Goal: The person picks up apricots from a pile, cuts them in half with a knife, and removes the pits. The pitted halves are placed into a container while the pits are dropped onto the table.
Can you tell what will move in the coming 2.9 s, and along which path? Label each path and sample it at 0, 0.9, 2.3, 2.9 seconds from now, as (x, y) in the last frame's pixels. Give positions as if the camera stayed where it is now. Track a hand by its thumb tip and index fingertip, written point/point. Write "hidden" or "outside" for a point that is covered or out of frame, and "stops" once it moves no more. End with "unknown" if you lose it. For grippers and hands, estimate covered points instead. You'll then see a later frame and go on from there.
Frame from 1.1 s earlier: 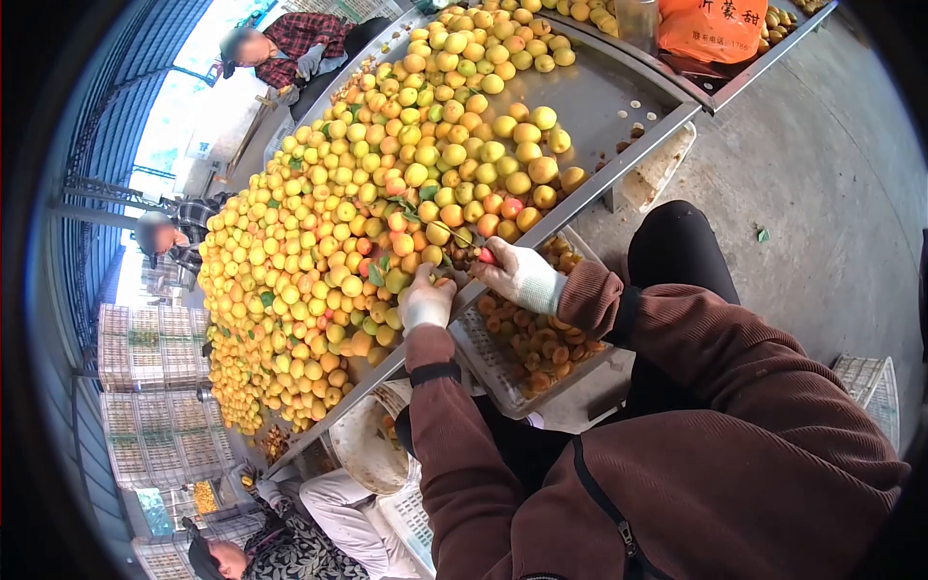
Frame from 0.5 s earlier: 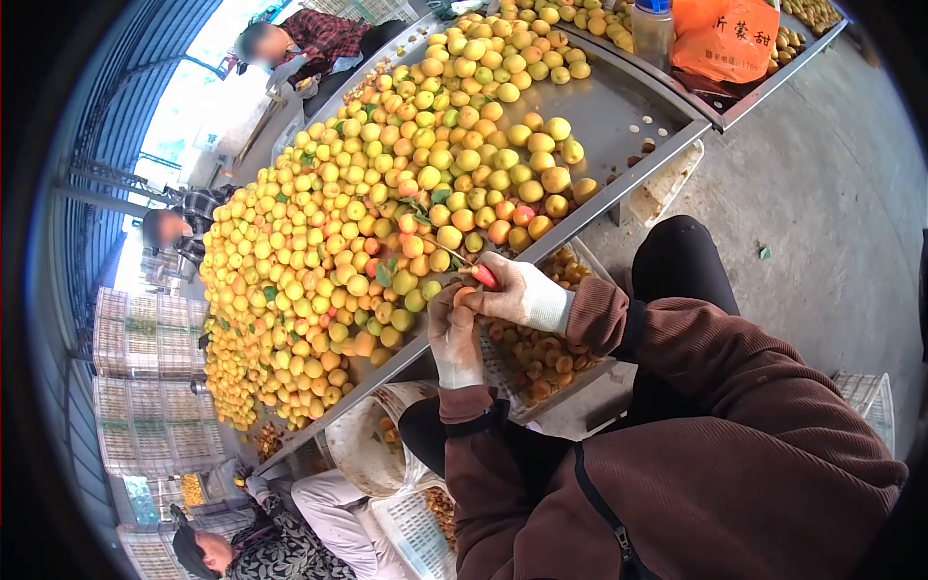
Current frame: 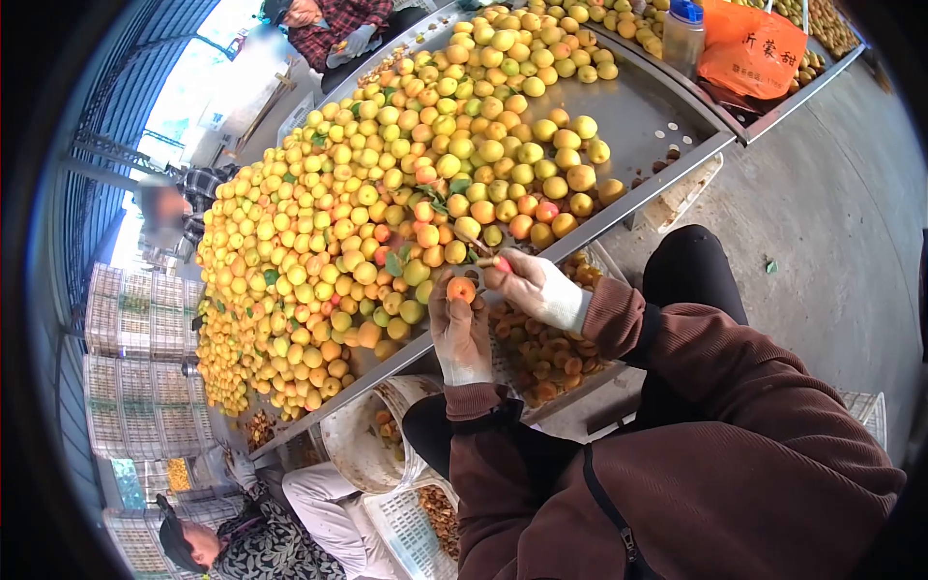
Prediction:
red-handled knife: (489, 255) (478, 268) (474, 294) (479, 309)
left hand: (457, 302)/(453, 277) (454, 301)/(454, 278) (435, 297)/(443, 274) (422, 303)/(463, 288)
right hand: (491, 279)/(490, 274) (484, 287)/(472, 292) (472, 309)/(479, 299) (485, 315)/(485, 306)

